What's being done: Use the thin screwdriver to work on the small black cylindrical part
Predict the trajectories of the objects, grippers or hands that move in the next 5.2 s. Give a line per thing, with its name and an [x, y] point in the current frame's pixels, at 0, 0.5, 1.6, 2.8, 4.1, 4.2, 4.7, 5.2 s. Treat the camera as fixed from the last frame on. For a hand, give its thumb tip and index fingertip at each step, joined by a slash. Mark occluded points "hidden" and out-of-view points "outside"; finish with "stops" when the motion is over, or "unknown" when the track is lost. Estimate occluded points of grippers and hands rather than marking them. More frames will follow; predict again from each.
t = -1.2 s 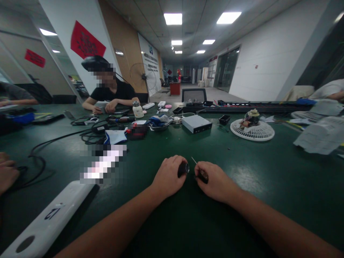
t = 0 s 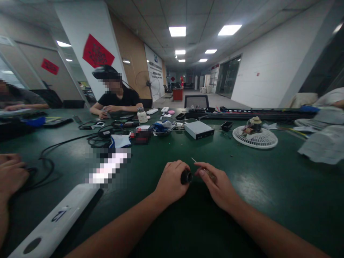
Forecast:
thin screwdriver: [204, 170] [204, 181] [205, 178] [204, 179] stops
left hand: [186, 180]/[190, 174] [181, 175]/[183, 172] [182, 175]/[183, 172] stops
right hand: [200, 172]/[195, 168] [201, 176]/[194, 183] [202, 175]/[196, 183] [201, 176]/[196, 183] [201, 176]/[197, 187] stops

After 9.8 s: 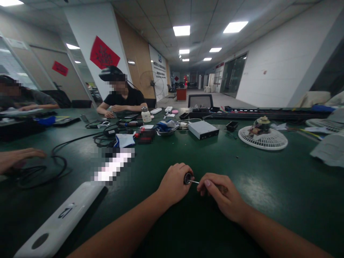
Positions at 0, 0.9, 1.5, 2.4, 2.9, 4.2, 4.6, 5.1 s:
small black cylindrical part: [188, 178] [187, 178] [188, 178] [189, 178] [187, 175] [173, 148] [172, 168] [182, 178]
thin screwdriver: [207, 186] [209, 181] [211, 185] [209, 183] [216, 171] [209, 169] [210, 166] [206, 169]
tiny dark insert piece: hidden hidden hidden hidden [198, 175] hidden hidden [191, 174]
left hand: [191, 179]/[192, 177] [193, 180]/[192, 177] [196, 180]/[191, 179] [193, 177]/[186, 179] [190, 176]/[186, 173] [184, 149]/[176, 145] [174, 169]/[173, 164] [185, 185]/[185, 175]
right hand: [205, 181]/[200, 191] [207, 178]/[202, 188] [207, 178]/[204, 192] [206, 179]/[202, 190] [209, 167]/[206, 172] [201, 179]/[204, 177] [200, 175]/[207, 174] [193, 177]/[202, 177]

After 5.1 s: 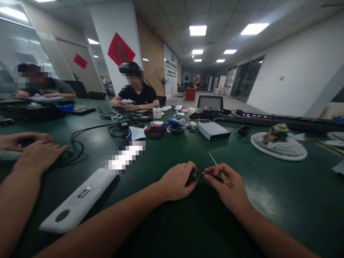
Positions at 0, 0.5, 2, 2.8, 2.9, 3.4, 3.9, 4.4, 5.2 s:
small black cylindrical part: [193, 176] [195, 185] [187, 178] stops
thin screwdriver: [220, 170] [216, 176] [210, 190] [211, 187] [211, 186] [211, 186] [210, 187] [208, 188] [210, 186]
tiny dark insert piece: [204, 173] [201, 185] hidden hidden hidden hidden hidden hidden hidden
left hand: [196, 183]/[196, 174] [200, 194]/[199, 184] [188, 177]/[187, 174] stops
right hand: [206, 177]/[215, 178] [205, 184]/[210, 185] [206, 187]/[203, 196] [206, 184]/[203, 191] [206, 184]/[201, 190] [206, 184]/[201, 190] [206, 185]/[201, 191] [204, 187]/[199, 191] [205, 185]/[202, 192]

